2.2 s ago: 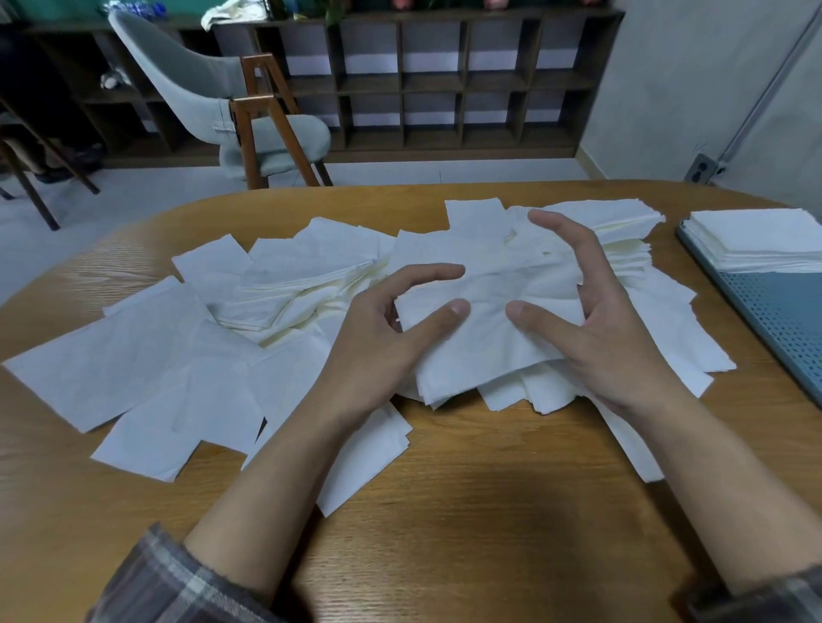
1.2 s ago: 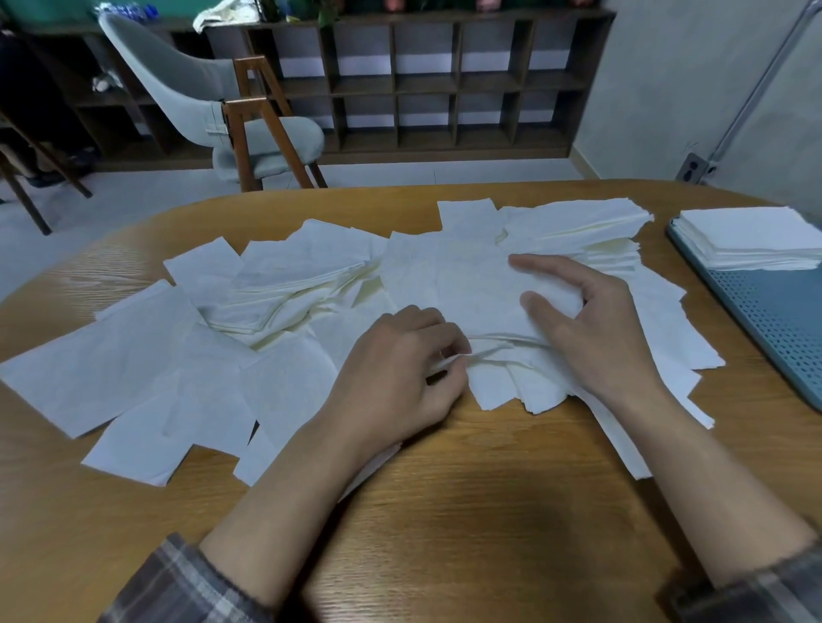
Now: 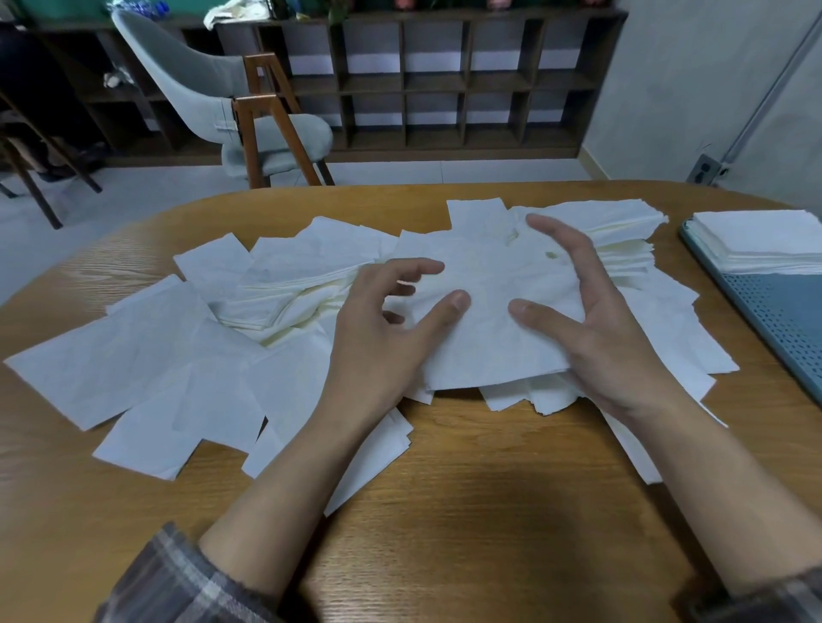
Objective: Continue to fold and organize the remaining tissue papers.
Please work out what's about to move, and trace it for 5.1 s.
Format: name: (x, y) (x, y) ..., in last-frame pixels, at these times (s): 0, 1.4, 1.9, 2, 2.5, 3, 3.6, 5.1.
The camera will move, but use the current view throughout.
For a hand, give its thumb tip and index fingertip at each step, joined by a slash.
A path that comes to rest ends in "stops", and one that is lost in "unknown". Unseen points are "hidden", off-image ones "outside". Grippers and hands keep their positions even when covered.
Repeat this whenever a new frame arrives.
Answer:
stack of white tissues: (496, 321) (510, 304) (506, 315) (503, 316) (486, 315) (497, 318) (510, 288) (525, 282)
white tissue: (505, 392) (492, 357) (465, 334) (464, 331) (484, 313) (497, 316) hidden hidden
left hand: (456, 291)/(443, 267) (468, 332)/(470, 336) (396, 275)/(408, 289) (430, 283)/(427, 266) (454, 301)/(463, 279) (467, 302)/(447, 253) (463, 305)/(430, 249) (475, 387)/(466, 390)
right hand: (507, 303)/(523, 221) (525, 300)/(508, 278) (510, 306)/(498, 292) (512, 304)/(503, 300) (522, 294)/(493, 286) (507, 305)/(508, 241) (529, 300)/(514, 276) (548, 288)/(525, 271)

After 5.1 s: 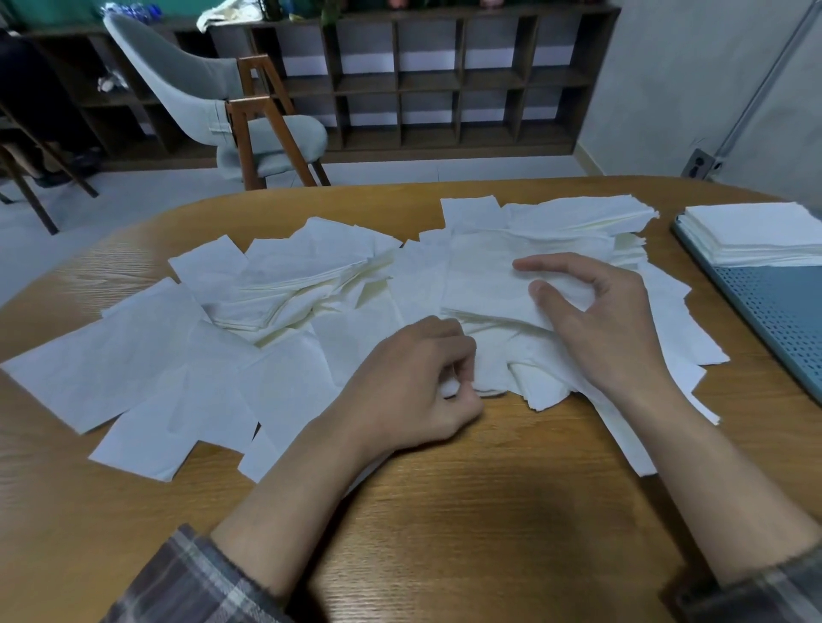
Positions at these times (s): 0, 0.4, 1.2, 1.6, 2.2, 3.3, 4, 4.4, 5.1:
stack of white tissues: (516, 279) (515, 283) (506, 288) (504, 305) (488, 316) (509, 283) (505, 288) (484, 321) (484, 317)
white tissue: (488, 366) (492, 371) (480, 352) (478, 315) (488, 315) hidden hidden hidden hidden
white tissue: hidden hidden hidden (461, 382) (461, 382) (477, 352) (484, 340) (481, 321) (483, 318)
left hand: (468, 384)/(460, 387) (528, 391)/(486, 366) (474, 326)/(475, 336) (386, 266)/(407, 291) (464, 306)/(467, 294) (493, 353)/(469, 317) (434, 311)/(442, 320) (443, 295)/(443, 287) (447, 291)/(435, 268)
right hand: (540, 284)/(516, 268) (535, 287)/(512, 270) (524, 299)/(501, 274) (565, 237)/(498, 276) (495, 309)/(493, 249) (531, 291)/(512, 264) (555, 252)/(509, 269) (499, 307)/(492, 279) (498, 310)/(494, 235)

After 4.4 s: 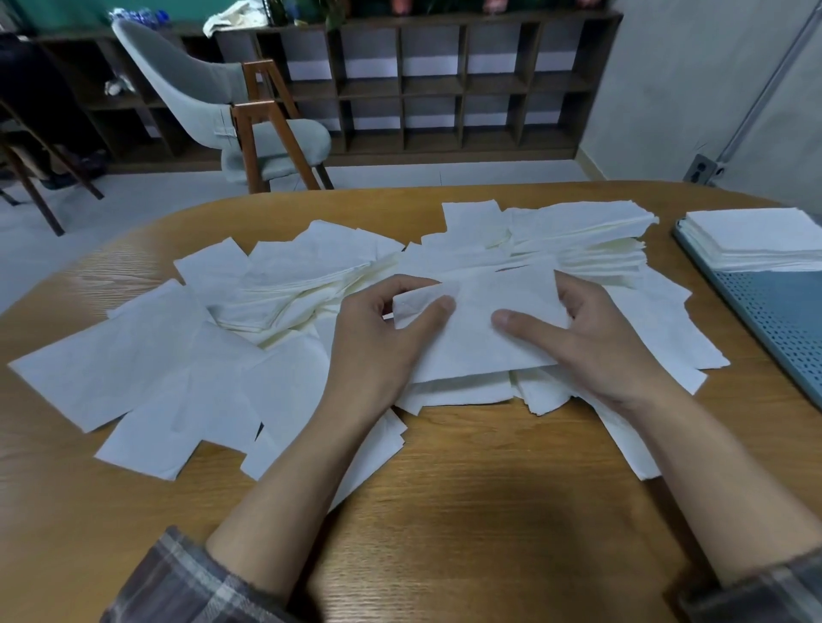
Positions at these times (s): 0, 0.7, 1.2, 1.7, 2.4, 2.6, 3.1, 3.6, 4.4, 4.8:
stack of white tissues: (485, 324) (485, 320) (486, 305) (509, 299) (508, 293) (500, 304) (483, 311) (484, 310) (498, 291) (510, 286)
white tissue: (465, 389) (465, 389) (465, 389) (478, 377) (479, 347) (470, 311) (482, 308) hidden hidden hidden
left hand: (445, 298)/(445, 290) (449, 294)/(437, 271) (449, 294)/(424, 246) (496, 382)/(498, 360) (422, 295)/(441, 304) (401, 278)/(409, 257) (460, 300)/(461, 272) (466, 307)/(461, 272) (458, 284)/(415, 241) (454, 307)/(436, 255)
right hand: (500, 310)/(493, 283) (498, 313)/(495, 239) (501, 314)/(486, 285) (519, 302)/(510, 268) (532, 282)/(507, 271) (543, 252)/(500, 271) (494, 309)/(505, 228) (488, 312)/(515, 215) (522, 290)/(553, 201) (529, 295)/(517, 259)

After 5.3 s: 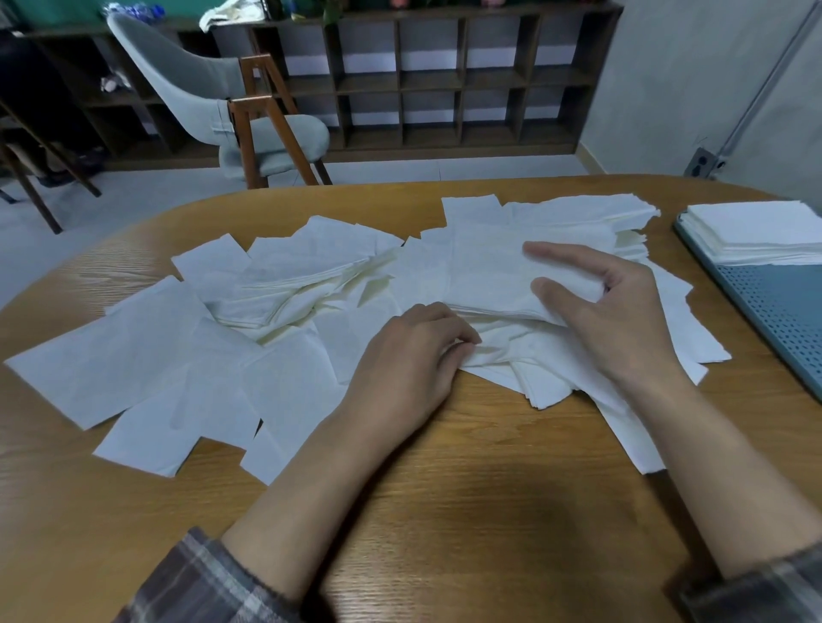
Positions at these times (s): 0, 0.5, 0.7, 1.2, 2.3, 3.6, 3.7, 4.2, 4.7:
stack of white tissues: (524, 272) (525, 273) (508, 285) (506, 291) (502, 291) (515, 281) (516, 282) (517, 285) (498, 304)
white tissue: (488, 346) (489, 338) (466, 340) (468, 329) (502, 291) hidden hidden hidden hidden
white tissue: hidden hidden hidden hidden (486, 362) (483, 352) (480, 353) (469, 314) (473, 301)
left hand: (468, 338)/(476, 341) (460, 327)/(475, 336) (435, 299)/(450, 313) (428, 302)/(452, 302) (459, 286)/(426, 238) (480, 340)/(485, 339) (478, 341)/(487, 345) (432, 270)/(445, 289) (445, 291)/(426, 226)
right hand: (541, 282)/(528, 247) (543, 283)/(527, 251) (540, 254)/(509, 262) (519, 289)/(511, 275) (518, 281)/(549, 192) (532, 290)/(514, 261) (530, 290)/(513, 262) (530, 282)/(511, 264) (510, 293)/(498, 287)

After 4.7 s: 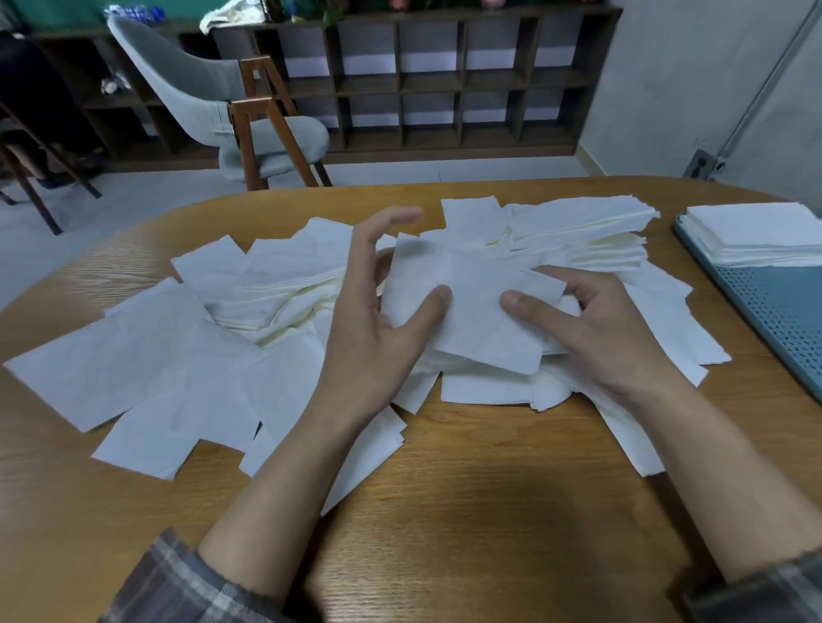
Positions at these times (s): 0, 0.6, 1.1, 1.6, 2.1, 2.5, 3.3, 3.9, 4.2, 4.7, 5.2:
stack of white tissues: (498, 306) (488, 301) (491, 295) (504, 291) (510, 289) (509, 288) (496, 301) (491, 302) (497, 294) (515, 279) (520, 278)
white tissue: (473, 303) (488, 297) (491, 292) hidden hidden hidden hidden hidden hidden hidden hidden
white tissue: (488, 384) (488, 384) (488, 384) (488, 384) (489, 368) (485, 352) (496, 303) (491, 305) (495, 303) hidden hidden
white tissue: hidden hidden hidden hidden hidden hidden hidden hidden (493, 362) (493, 362) (504, 350)
left hand: (444, 292)/(426, 228) (468, 304)/(469, 277) (460, 297)/(426, 235) (437, 297)/(422, 244) (506, 367)/(503, 367) (475, 362)/(502, 343) (447, 298)/(454, 270) (459, 299)/(447, 267) (458, 286)/(433, 240) (459, 318)/(443, 267) (486, 343)/(490, 345)
right hand: (510, 295)/(498, 289) (508, 293)/(512, 231) (513, 297)/(521, 214) (528, 297)/(508, 274) (528, 295)/(509, 264) (527, 295)/(508, 264) (567, 237)/(501, 255) (523, 268)/(520, 213) (538, 256)/(560, 187) (537, 283)/(523, 258) (540, 282)/(521, 258)

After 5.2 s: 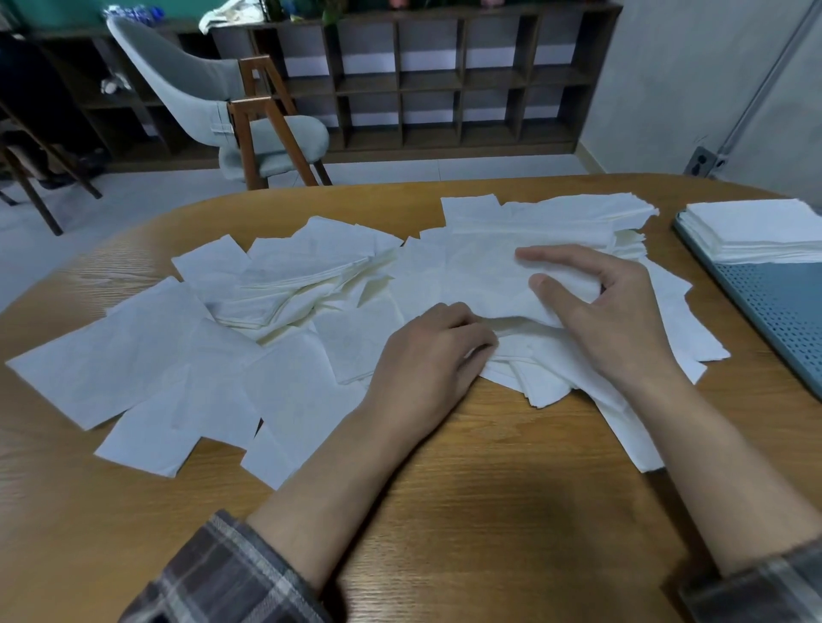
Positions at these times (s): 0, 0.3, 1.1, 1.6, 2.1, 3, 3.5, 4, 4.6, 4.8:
stack of white tissues: (519, 276) (520, 275) (503, 278) (483, 302) (496, 292) (524, 271) (524, 273) (515, 293) (512, 305) (498, 323)
white tissue: (503, 347) (508, 343) (491, 323) (481, 302) (495, 290) hidden hidden hidden hidden hidden
white tissue: hidden hidden hidden hidden (561, 367) (575, 364) (554, 344) (502, 309) (474, 302) (456, 303)
left hand: (485, 341)/(489, 343) (502, 351)/(501, 345) (423, 284)/(424, 299) (436, 287)/(444, 272) (443, 271)/(403, 230) (548, 385)/(558, 343) (514, 344)/(517, 341) (449, 280)/(462, 282) (462, 286)/(427, 236) (449, 285)/(427, 251)
right hand: (540, 279)/(520, 256) (541, 280)/(521, 256) (555, 243)/(502, 269) (504, 297)/(500, 238) (510, 294)/(544, 192) (545, 277)/(530, 249) (543, 278)/(528, 250) (551, 244)/(518, 272) (528, 274)/(521, 270) (511, 295)/(502, 286)

